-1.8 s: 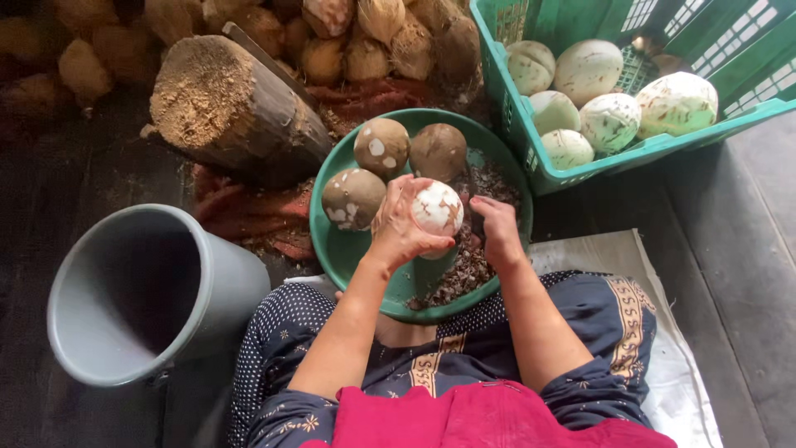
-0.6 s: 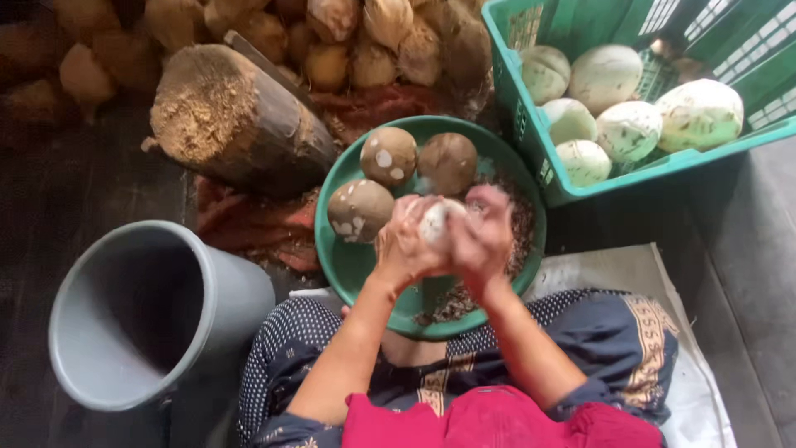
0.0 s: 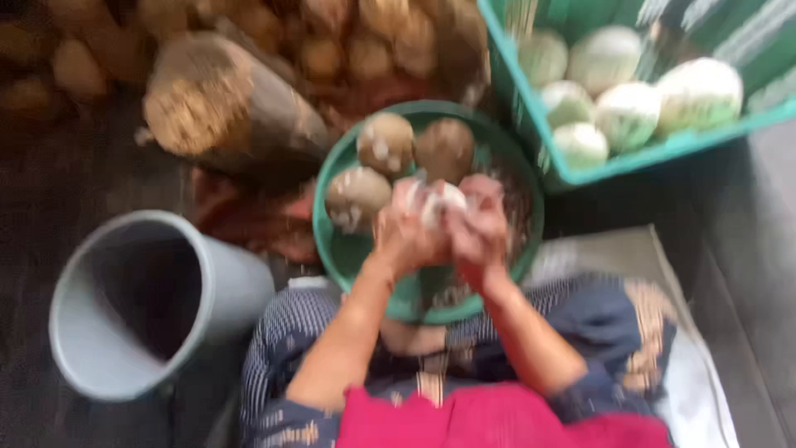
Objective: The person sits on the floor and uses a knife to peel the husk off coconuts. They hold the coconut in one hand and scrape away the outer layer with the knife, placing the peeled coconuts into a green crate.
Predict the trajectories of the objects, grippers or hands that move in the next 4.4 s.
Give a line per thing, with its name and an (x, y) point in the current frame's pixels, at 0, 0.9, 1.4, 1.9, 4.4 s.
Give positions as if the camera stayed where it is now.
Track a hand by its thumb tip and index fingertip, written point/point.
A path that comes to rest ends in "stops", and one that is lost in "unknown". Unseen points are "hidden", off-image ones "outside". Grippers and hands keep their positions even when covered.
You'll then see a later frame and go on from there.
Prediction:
black-handled peeling knife: (435, 194) (465, 167) (499, 249) stops
left hand: (449, 227)/(438, 188) (452, 251)/(454, 183) (453, 253)/(455, 186) (453, 251)/(454, 189) (448, 261)/(446, 194)
right hand: (450, 205)/(456, 199) (467, 193)/(466, 181) (551, 163)/(537, 144) unknown

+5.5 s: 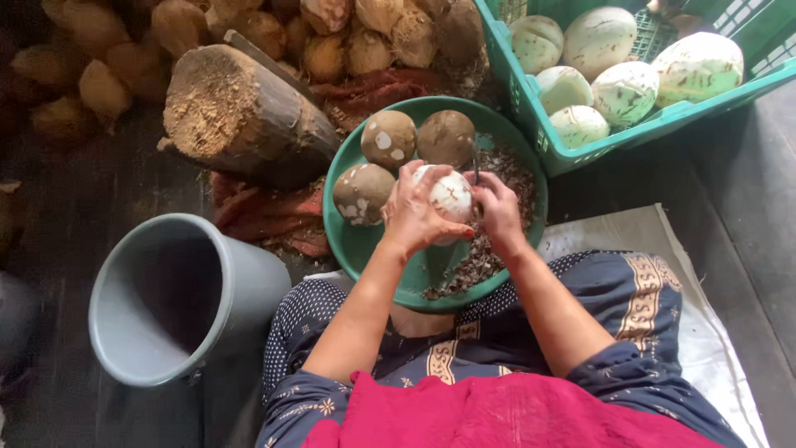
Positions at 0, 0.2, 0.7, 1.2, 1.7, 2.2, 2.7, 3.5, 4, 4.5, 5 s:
black-handled peeling knife: (476, 174) hidden hidden hidden (475, 186) (476, 187) (477, 188) (480, 188) (479, 187) (456, 170) (473, 182)
left hand: (468, 234)/(449, 170) (461, 236)/(446, 166) (458, 232)/(449, 171) (462, 235)/(442, 171) (456, 237)/(451, 175) (463, 232)/(443, 167) (420, 201)/(418, 171) (451, 235)/(450, 196) (464, 231)/(448, 166) (466, 224)/(451, 172) (470, 236)/(445, 158)
right hand: (472, 193)/(463, 174) (467, 176)/(461, 163) (470, 172)/(463, 162) (464, 179)/(458, 164) (471, 178)/(463, 170) (469, 169)/(468, 166) (472, 175)/(463, 170) (478, 176)/(466, 170) (471, 171)/(462, 170) (458, 187)/(457, 172) (478, 179)/(474, 178)

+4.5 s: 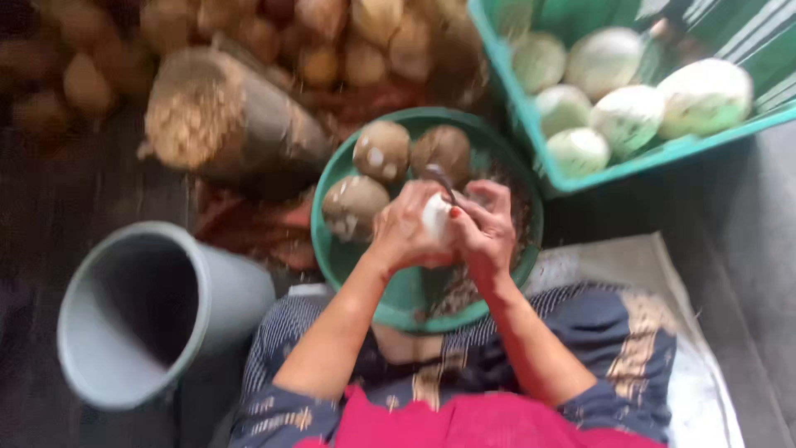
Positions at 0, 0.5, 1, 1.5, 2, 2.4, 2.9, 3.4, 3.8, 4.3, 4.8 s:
black-handled peeling knife: (450, 194) (469, 206) (469, 191) (477, 203) (475, 184) (471, 194) (444, 190) (484, 207) (472, 193) (483, 200) (463, 191)
left hand: (459, 249)/(446, 194) (462, 263)/(440, 179) (455, 256)/(441, 186) (470, 245)/(439, 199) (458, 249)/(437, 185) (462, 253)/(439, 191) (458, 249)/(438, 194) (459, 263)/(442, 185) (471, 256)/(448, 191) (476, 245)/(425, 198) (467, 256)/(448, 183)
right hand: (452, 210)/(452, 194) (473, 202)/(470, 199) (464, 201)/(472, 186) (476, 199)/(463, 192) (467, 195)/(464, 190) (469, 185)/(461, 179) (452, 209)/(452, 191) (485, 193)/(477, 185) (471, 216)/(474, 200) (480, 191)/(471, 177) (462, 200)/(462, 192)

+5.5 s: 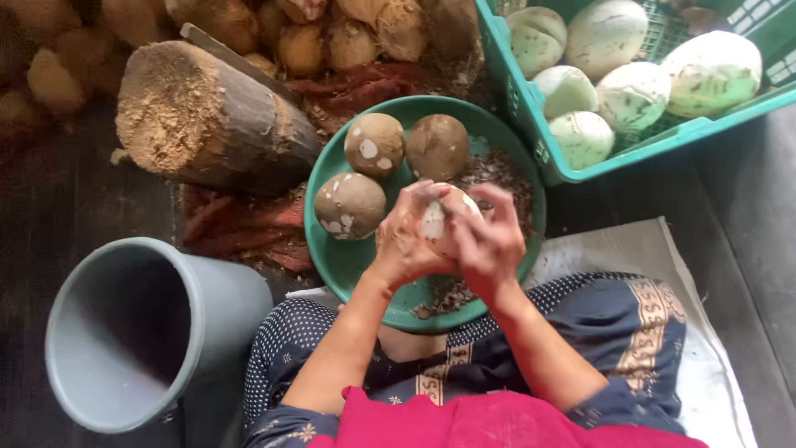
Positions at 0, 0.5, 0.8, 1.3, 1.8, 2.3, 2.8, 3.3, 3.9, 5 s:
black-handled peeling knife: (468, 187) (474, 189) (476, 189) (472, 202) (468, 190) (467, 222) (438, 188) (429, 203) (416, 222) (470, 185)
left hand: (467, 248)/(446, 186) (472, 256)/(441, 185) (469, 254)/(437, 183) (447, 274)/(440, 192) (473, 260)/(449, 184) (457, 254)/(432, 191) (446, 248)/(429, 187) (458, 255)/(438, 198) (451, 246)/(439, 190) (462, 264)/(449, 185)
right hand: (457, 218)/(450, 203) (468, 185)/(463, 186) (477, 191)/(470, 190) (469, 189)/(465, 185) (468, 187)/(463, 183) (460, 202)/(452, 206) (445, 208)/(448, 202) (453, 217)/(448, 213) (432, 232)/(430, 217) (471, 184)/(465, 173)

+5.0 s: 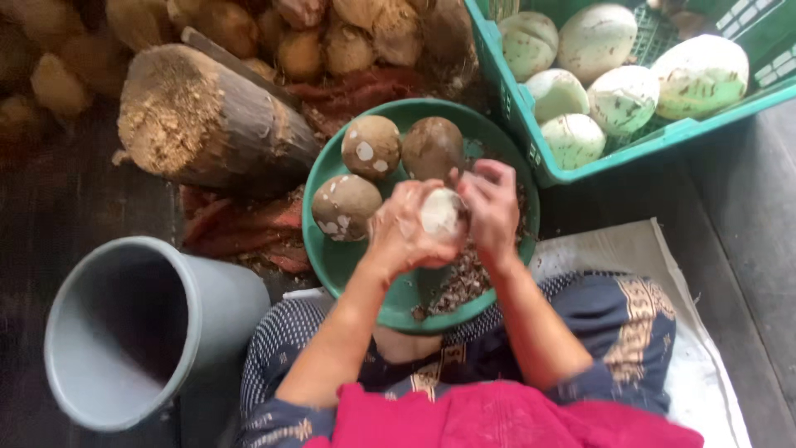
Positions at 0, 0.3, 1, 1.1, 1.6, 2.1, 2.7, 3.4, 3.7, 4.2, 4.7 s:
black-handled peeling knife: (461, 184) (460, 184) (467, 190) (473, 190) (434, 216) (468, 182) (476, 180) (472, 203) (473, 178) (480, 219) (472, 210)
left hand: (455, 263)/(441, 185) (456, 263)/(446, 189) (450, 265)/(433, 186) (457, 265)/(434, 185) (449, 230)/(443, 184) (462, 259)/(446, 189) (464, 269)/(421, 191) (455, 268)/(444, 207) (467, 268)/(439, 177) (424, 256)/(438, 219) (450, 276)/(391, 193)
right hand: (463, 183)/(457, 173) (463, 187)/(480, 167) (464, 197)/(462, 186) (470, 194)/(469, 184) (442, 218)/(438, 212) (459, 196)/(470, 182) (470, 187)/(465, 182) (468, 188)/(456, 183) (478, 189)/(479, 179) (471, 191)/(467, 194) (463, 192)/(457, 188)

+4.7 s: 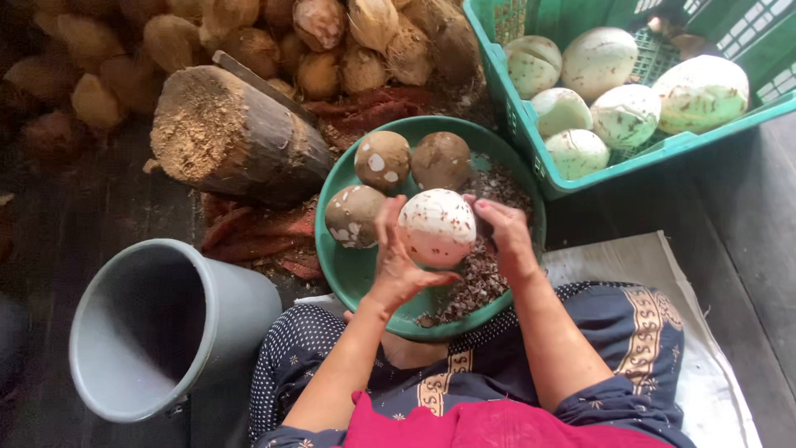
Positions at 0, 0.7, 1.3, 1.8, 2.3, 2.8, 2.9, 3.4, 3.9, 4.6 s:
white peeled coconut: (437, 228) (444, 227) (443, 223) (438, 232) (444, 222) (445, 226) (441, 229) (438, 224) (609, 93) (731, 84)
black-handled peeling knife: (480, 218) (460, 204) (441, 191) (464, 194) (462, 190) (461, 186) (432, 188) (475, 215) (727, 186) (762, 187)
left hand: (458, 280)/(402, 199) (462, 265)/(444, 198) (460, 263)/(444, 198) (448, 232)/(414, 193) (454, 239)/(438, 195) (461, 268)/(439, 196) (463, 266)/(438, 197) (459, 263)/(419, 192) (595, 95)/(583, 39) (746, 74)/(700, 13)
right hand: (471, 201)/(465, 197) (462, 202)/(459, 200) (452, 212)/(453, 209) (463, 210)/(459, 212) (447, 227)/(443, 219) (464, 209)/(460, 205) (448, 213)/(445, 197) (477, 199)/(466, 199) (756, 190)/(729, 157) (764, 193)/(734, 165)

